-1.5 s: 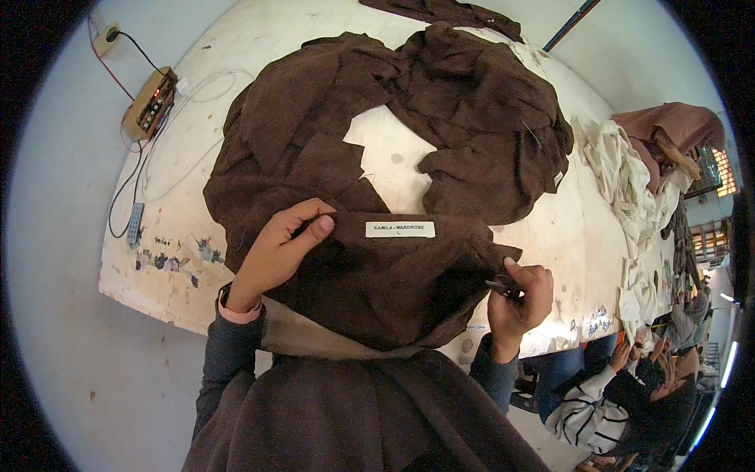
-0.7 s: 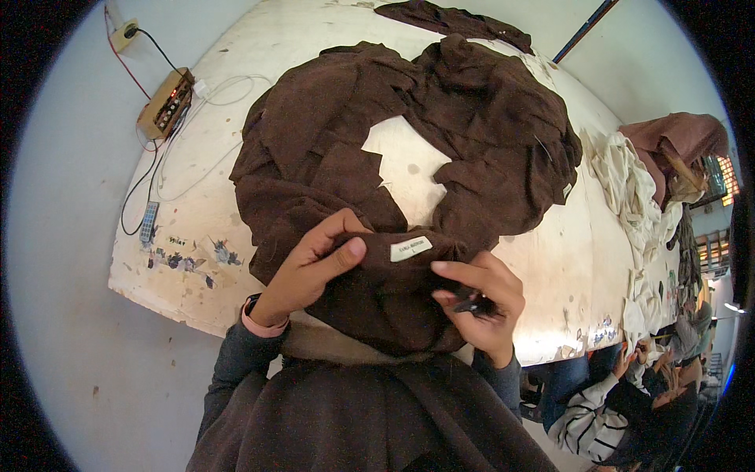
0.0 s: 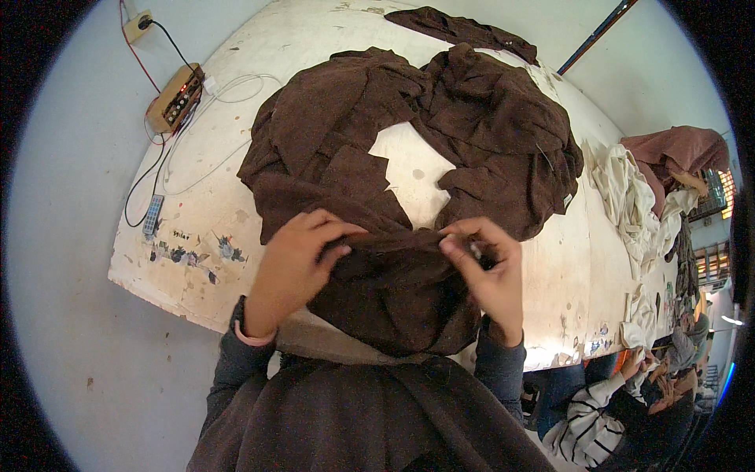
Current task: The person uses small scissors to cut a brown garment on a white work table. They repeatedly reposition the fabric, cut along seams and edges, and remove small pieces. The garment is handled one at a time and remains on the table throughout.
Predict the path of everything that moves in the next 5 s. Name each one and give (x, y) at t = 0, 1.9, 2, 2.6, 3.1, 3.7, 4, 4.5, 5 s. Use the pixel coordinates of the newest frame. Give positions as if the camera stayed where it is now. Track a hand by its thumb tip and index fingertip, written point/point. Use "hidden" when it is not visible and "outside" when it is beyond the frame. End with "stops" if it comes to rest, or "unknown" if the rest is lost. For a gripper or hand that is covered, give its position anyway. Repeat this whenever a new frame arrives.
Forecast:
brown shirt with white label: (383, 271) (388, 271) (388, 271) (391, 267) (386, 261) (385, 258) stops
small black thread scissors: (481, 255) (440, 268) (440, 268) (446, 272) (456, 257) (433, 293) (441, 319) (419, 266) (415, 266)
left hand: (351, 250)/(355, 231) (371, 250)/(370, 216) (371, 251)/(369, 214) (375, 251)/(362, 205) (359, 232)/(369, 211) (359, 229)/(379, 218) (352, 221)/(378, 217) (357, 220)/(381, 219) (361, 224)/(388, 225)
right hand: (443, 246)/(445, 234) (430, 274)/(450, 266) (430, 275)/(450, 266) (431, 275)/(449, 267) (434, 263)/(455, 247) (412, 296)/(415, 275) (405, 315)/(416, 289) (410, 273)/(419, 253) (405, 272)/(413, 252)

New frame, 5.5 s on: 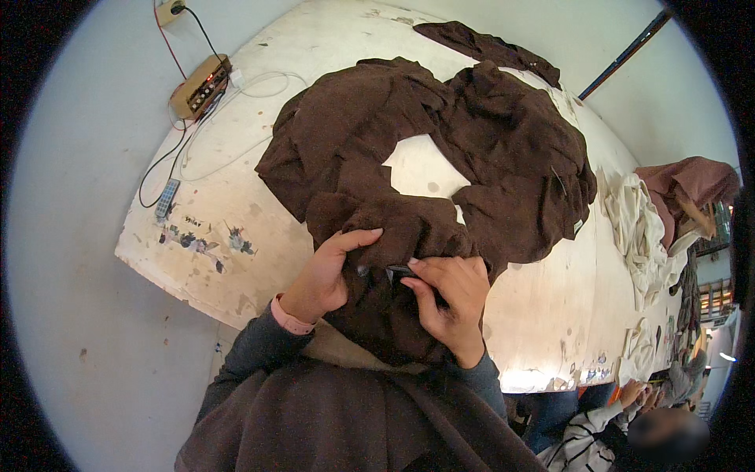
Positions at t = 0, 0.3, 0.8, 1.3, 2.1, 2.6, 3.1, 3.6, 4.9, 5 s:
brown shirt with white label: (389, 257) (401, 268) (407, 273) (398, 310) (401, 302) (415, 281) (408, 273) (401, 286) (393, 283) (394, 281)
small black thread scissors: (408, 275) (474, 275) (495, 261) (424, 294) (443, 300) (508, 284) (476, 252) (438, 270) (436, 283) (435, 280)
left hand: (370, 229)/(390, 224) (395, 271)/(391, 227) (389, 279)/(387, 246) (413, 287)/(407, 239) (412, 279)/(396, 228) (411, 303)/(399, 240) (405, 281)/(390, 226) (409, 286)/(396, 228) (382, 246)/(407, 219) (383, 246)/(408, 217)
right hand: (406, 280)/(413, 262) (433, 265)/(453, 224) (455, 256)/(465, 237) (436, 280)/(424, 263) (449, 285)/(437, 258) (488, 266)/(494, 235) (452, 253)/(470, 229) (419, 270)/(435, 257) (423, 287)/(445, 265) (423, 286)/(443, 267)

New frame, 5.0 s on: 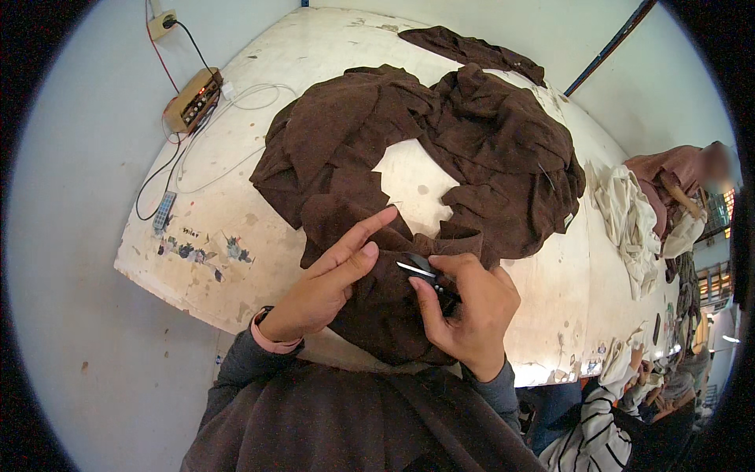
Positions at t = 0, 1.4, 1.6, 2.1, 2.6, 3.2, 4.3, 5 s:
brown shirt with white label: (387, 277) (376, 203) (372, 213) (371, 215) (371, 219) (376, 219) (370, 219) (380, 219)
small black thread scissors: (427, 274) hidden (438, 278) (467, 286) (456, 279) (413, 297) (425, 278) (436, 295)
left hand: (375, 243)/(398, 216) (298, 223)/(304, 213) (324, 258)/(320, 239) (343, 270)/(320, 235) (353, 292)/(344, 268) (393, 288)/(392, 273) (371, 284)/(385, 272) (339, 265)/(357, 250)
right hand: (416, 281)/(433, 260) (450, 241)/(445, 236) (450, 276)/(448, 266) (444, 278)/(459, 266) (439, 278)/(445, 263) (414, 295)/(404, 263) (420, 280)/(427, 268) (420, 298)/(438, 273)

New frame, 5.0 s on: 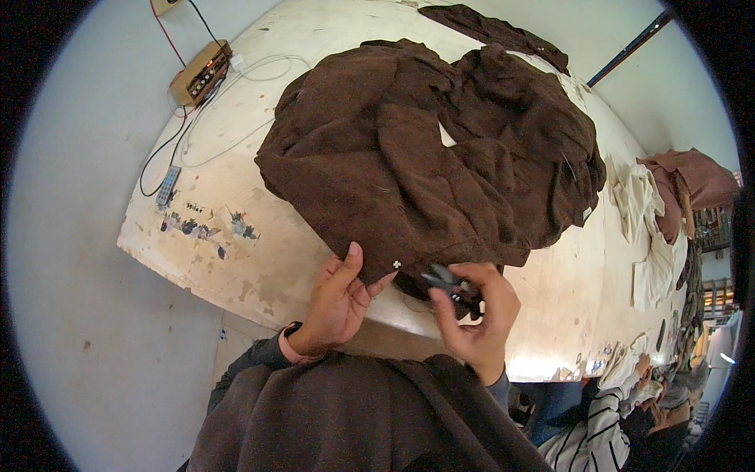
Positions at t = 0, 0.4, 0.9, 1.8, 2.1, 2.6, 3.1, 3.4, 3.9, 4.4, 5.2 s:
brown shirt with white label: (395, 201) (398, 211) (396, 213) (395, 221) (398, 221) (400, 223) (397, 223) (398, 223) (395, 222) (392, 226) (429, 210)
small black thread scissors: (451, 287) (415, 319) (436, 269) (451, 295) (429, 288) (408, 289) (406, 287) (405, 287) (400, 288) (426, 279) (443, 279)
left hand: (349, 248)/(369, 233) (368, 252)/(384, 234) (382, 277)/(396, 250) (369, 257)/(370, 221) (379, 299)/(392, 255) (375, 300)/(393, 264) (374, 297)/(393, 268) (374, 296)/(391, 266) (372, 297)/(388, 263) (318, 253)/(312, 226) (391, 268)/(403, 247)
right hand: (434, 288)/(454, 263) (423, 305)/(419, 287) (424, 276)/(441, 262) (443, 293)/(449, 267) (418, 296)/(435, 276) (402, 299)/(412, 278) (398, 294)/(409, 279) (400, 295)/(410, 282) (396, 295)/(405, 282) (427, 284)/(433, 248) (424, 279)/(436, 257)

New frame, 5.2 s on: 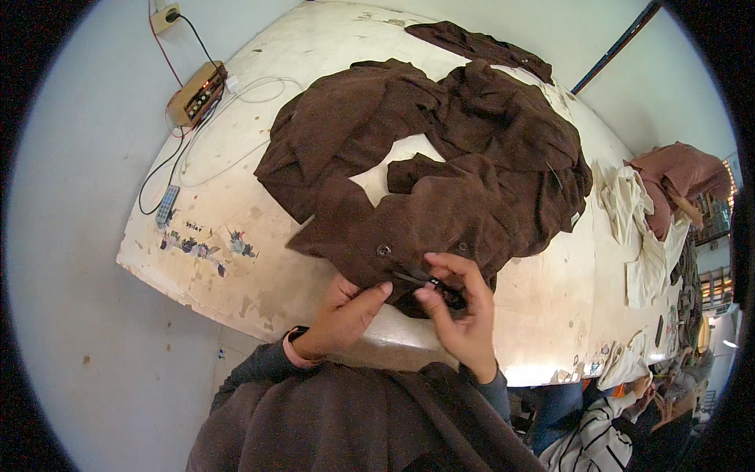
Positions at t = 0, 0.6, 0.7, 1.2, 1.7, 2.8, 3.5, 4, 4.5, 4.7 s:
brown shirt with white label: (419, 224) (420, 228) (421, 228) (403, 234) (409, 240) (376, 263) (371, 252) (376, 241) (377, 242) (378, 248)
small black thread scissors: (434, 288) (423, 291) (404, 294) (431, 297) (396, 278) (530, 242) (409, 279) (417, 284) (440, 262) (428, 263)
left hand: (385, 280)/(395, 260) (360, 296)/(385, 259) (346, 285)/(376, 251) (344, 272)/(348, 232) (360, 293)/(373, 258) (270, 222)/(271, 202) (358, 269)/(361, 252) (378, 252)/(372, 249) (384, 248)/(369, 252) (366, 242)/(362, 251)
right hand: (416, 289)/(427, 268) (398, 294)/(415, 273) (395, 297)/(402, 276) (409, 300)/(422, 279) (387, 288)/(395, 269) (516, 237)/(518, 223) (389, 284)/(399, 271) (395, 289)/(408, 273) (429, 269)/(442, 254) (421, 270)/(431, 255)

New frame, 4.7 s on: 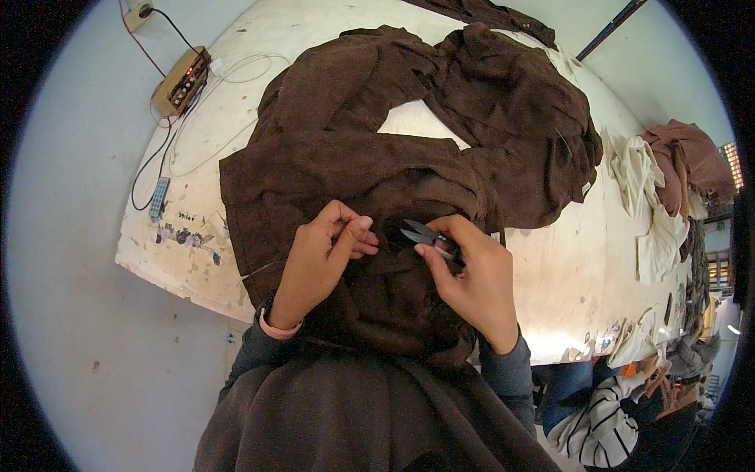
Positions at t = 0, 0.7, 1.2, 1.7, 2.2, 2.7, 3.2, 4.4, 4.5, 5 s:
brown shirt with white label: (377, 224) (372, 237) (391, 241) (383, 239) (407, 243) (392, 249) (372, 248) (376, 256) (377, 257) (403, 263)
small black thread scissors: (432, 240) (414, 250) (482, 237) (541, 234) (570, 208) (353, 226) (341, 201) (346, 211) (348, 207) (422, 235)
left hand: (364, 218)/(361, 228) (264, 245)/(248, 200) (388, 262)/(397, 221) (289, 240)/(270, 208) (322, 295)/(286, 227) (287, 212)/(283, 207) (285, 205)/(270, 189) (310, 226)/(303, 196) (312, 227)/(303, 197) (344, 220)/(324, 148)
right hand: (425, 247)/(435, 230) (391, 256)/(401, 238) (451, 223)/(455, 229) (514, 211)/(540, 176) (568, 213)/(568, 191) (344, 244)/(341, 217) (314, 208)/(323, 202) (347, 218)/(351, 200) (349, 220)/(359, 198) (382, 246)/(379, 217)

